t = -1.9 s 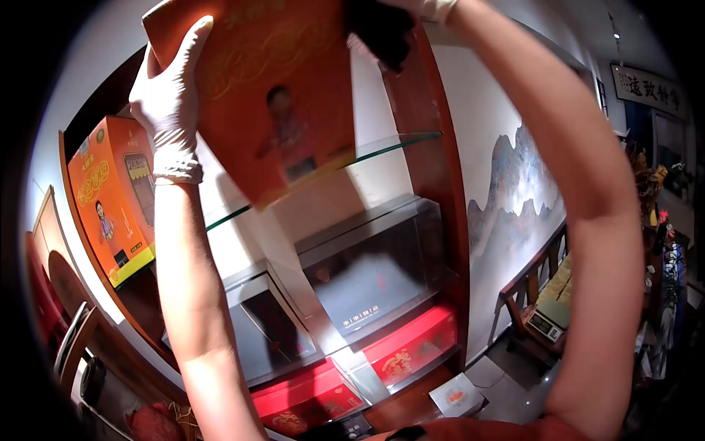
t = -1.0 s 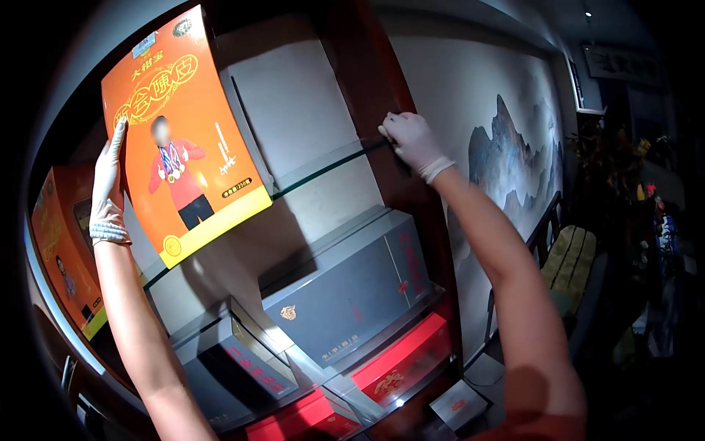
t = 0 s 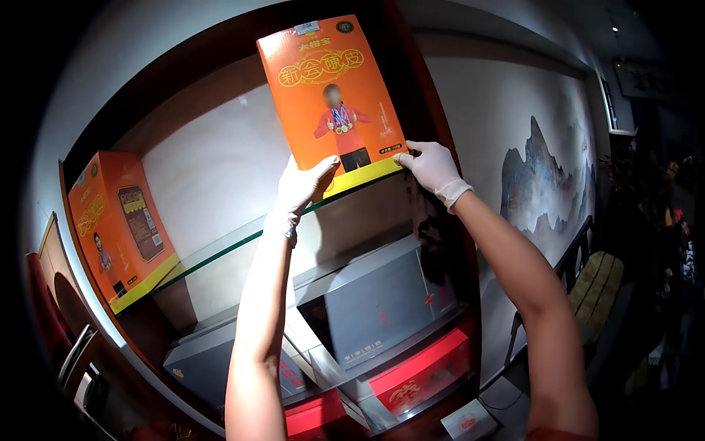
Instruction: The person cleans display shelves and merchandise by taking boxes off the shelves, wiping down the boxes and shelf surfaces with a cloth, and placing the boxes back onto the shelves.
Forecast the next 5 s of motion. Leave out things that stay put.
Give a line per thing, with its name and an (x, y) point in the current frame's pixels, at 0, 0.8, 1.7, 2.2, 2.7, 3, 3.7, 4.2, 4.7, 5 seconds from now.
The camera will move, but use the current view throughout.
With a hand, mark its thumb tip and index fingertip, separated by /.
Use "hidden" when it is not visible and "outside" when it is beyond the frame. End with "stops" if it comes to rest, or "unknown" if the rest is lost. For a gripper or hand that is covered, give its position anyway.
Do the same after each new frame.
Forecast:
orange tangerine peel gift box: (334, 105) (321, 112) (369, 97) hidden hidden hidden hidden hidden (303, 234) (303, 234)
white illustrated tea box: (468, 423) (468, 423) (468, 423) (468, 423) (468, 423) (468, 423) outside (441, 425) (315, 409) (305, 404)
brown cleaning cloth: (424, 209) (419, 197) (452, 186) (511, 379) outside (494, 434) outside outside outside (402, 430)
left hand: (331, 153)/(325, 159) (335, 161)/(324, 158) (371, 149)/(340, 153) outside/(388, 435) outside outside outside outside/(403, 435) outside/(290, 440) outside/(278, 435)
right hand: (395, 157)/(406, 147) (396, 149)/(394, 152) (414, 149)/(436, 147) (505, 358)/(497, 354) (489, 428)/(499, 423) (485, 422)/(501, 413) outside outside/(484, 430) (366, 434)/(372, 415) (349, 424)/(355, 402)

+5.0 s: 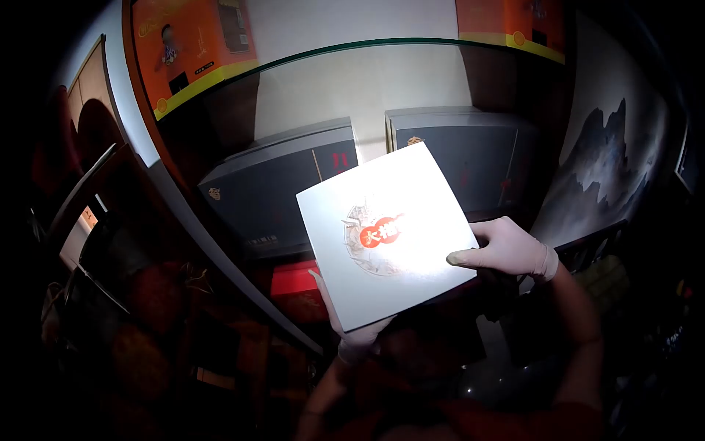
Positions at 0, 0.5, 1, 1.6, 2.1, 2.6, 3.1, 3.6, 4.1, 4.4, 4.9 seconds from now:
white illustrated tea box: (386, 235) (389, 221) (392, 225) (407, 217) (405, 214) (407, 218) (404, 209) (410, 220) (405, 214) (414, 216) (430, 222)
brown cleaning cloth: (501, 281) (455, 195) (361, 160) (432, 141) (492, 237) (415, 173) (329, 245) (502, 187) (333, 173) (458, 144) (457, 158)
left hand: (398, 312)/(336, 271) (384, 283)/(325, 245) (387, 285)/(327, 246) (394, 274)/(343, 237) (394, 273)/(346, 236) (396, 273)/(345, 234) (393, 267)/(347, 234) (399, 278)/(336, 227) (405, 271)/(341, 223) (406, 264)/(335, 216) (405, 254)/(354, 206)
right hand: (455, 260)/(452, 240) (438, 178)/(431, 143) (318, 170)/(333, 165) (430, 145)/(431, 136) (503, 224)/(482, 201) (418, 185)/(418, 151) (343, 252)/(321, 239) (508, 188)/(497, 172) (343, 173)/(337, 161) (463, 151)/(462, 143) (463, 160)/(454, 147)

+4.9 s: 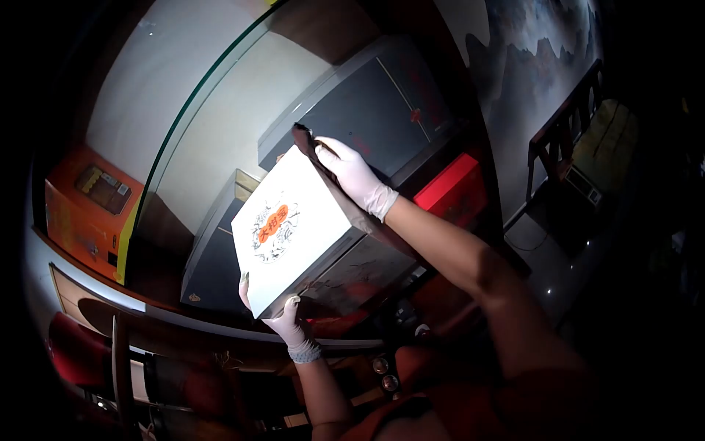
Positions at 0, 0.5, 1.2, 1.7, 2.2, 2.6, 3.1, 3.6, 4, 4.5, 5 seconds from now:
white illustrated tea box: (314, 243) (309, 235) (311, 230) (304, 235) (304, 232) (313, 229) (304, 229) (304, 228) (315, 231) (315, 231) (307, 239)
brown cleaning cloth: (312, 152) (392, 224) (359, 344) (230, 222) (302, 326) (258, 186) (339, 306) (324, 287) (415, 238) (336, 170) (296, 159)
left hand: (295, 297)/(244, 274) (294, 298)/(239, 273) (304, 294)/(255, 277) (303, 294)/(251, 276) (292, 297)/(242, 275) (304, 290)/(255, 270) (285, 287)/(236, 265) (257, 265)/(242, 262) (249, 265)/(240, 251) (263, 292)/(242, 264) (279, 325)/(239, 283)
right hand: (315, 152)/(306, 142) (413, 223)/(405, 209) (385, 343)/(349, 354) (234, 226)/(237, 218) (330, 302)/(286, 327) (257, 199)/(257, 178) (346, 301)/(316, 303) (316, 310)/(292, 310) (431, 239)/(416, 234) (341, 179)/(335, 164) (410, 249)/(396, 247)

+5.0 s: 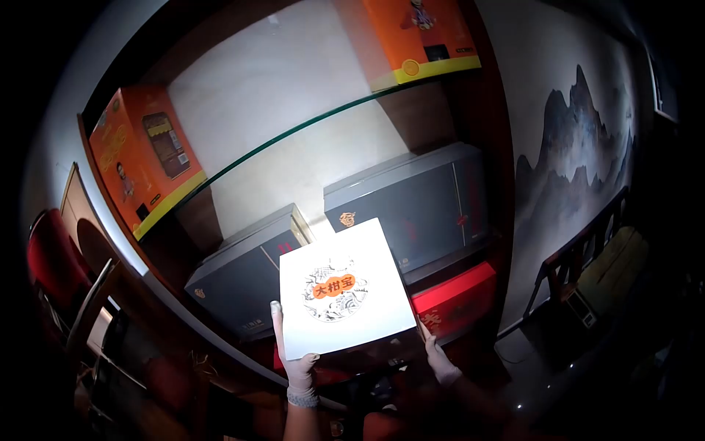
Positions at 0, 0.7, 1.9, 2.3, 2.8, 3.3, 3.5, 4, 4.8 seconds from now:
orange tangerine peel gift box: (421, 33) (421, 33) (421, 33) (406, 9) (402, 12) (411, 14) (412, 12) (424, 11) (424, 11)
white illustrated tea box: (344, 292) (233, 49) (241, 85) (240, 90) (240, 90) (240, 90) (240, 90) (240, 90) (190, 127)
brown cleaning cloth: (377, 226) (330, 165) (395, 104) (475, 95) hidden hidden hidden (413, 73) (260, 149)
right hand: (427, 330)/(412, 325) (280, 90)/(290, 86) (367, 57)/(380, 64) (465, 61)/(474, 54) (465, 50)/(470, 51) (455, 67)/(471, 47) (452, 54)/(472, 52) (378, 42)/(393, 27) (208, 140)/(220, 138)

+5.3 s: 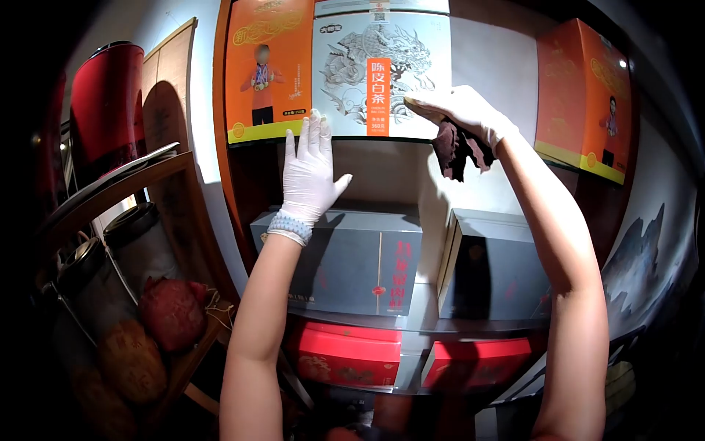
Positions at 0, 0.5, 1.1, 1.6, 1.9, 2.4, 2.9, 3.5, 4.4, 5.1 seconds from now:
white illustrated tea box: (381, 72) (388, 68) (393, 64) (424, 65) (444, 57) (604, 236) (491, 400) (419, 433) (410, 425) (410, 425)
brown cleaning cloth: (460, 149) (519, 142) (469, 182) (492, 166) (517, 223) (618, 327) outside outside (500, 394) (606, 217)
left hand: (348, 175)/(319, 119) (317, 254)/(321, 207) (318, 112)/(295, 139) (367, 94)/(324, 116) (351, 105)/(365, 99) (553, 243)/(534, 203) (454, 393)/(464, 392) (402, 427)/(402, 423) (471, 406)/(477, 399) (573, 159)/(578, 112)
right hand: (417, 97)/(413, 102) (504, 118)/(517, 122) (451, 133)/(459, 110) (469, 108)/(474, 130) (519, 152)/(512, 129) (644, 276)/(632, 260) outside/(535, 416) outside (505, 388)/(503, 378) (613, 188)/(619, 174)

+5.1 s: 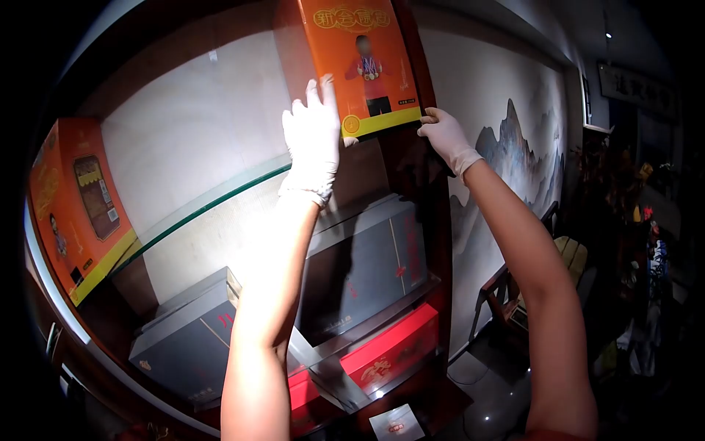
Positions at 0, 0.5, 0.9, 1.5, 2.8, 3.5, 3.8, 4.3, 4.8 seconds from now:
orange tangerine peel gift box: (358, 61) (356, 56) (353, 57) (337, 53) (103, 174) (106, 173) (108, 180) stops
brown cleaning cloth: (427, 163) (436, 150) (437, 144) (422, 133) (181, 255) (198, 245) (133, 298) (127, 277) (274, 213)
left hand: (345, 133)/(324, 81) (339, 117)/(348, 102) (337, 135)/(298, 69) (318, 92)/(311, 107) (118, 242)/(82, 221) (131, 250)/(92, 227) (109, 365)/(102, 349) outside/(214, 425) outside
right hand: (420, 130)/(426, 109) (413, 118)/(412, 114) (417, 109)/(423, 107) (365, 85)/(383, 108) (122, 208)/(146, 206) (136, 198)/(150, 195) (86, 276)/(82, 248) (119, 288)/(120, 285) (240, 209)/(227, 204)

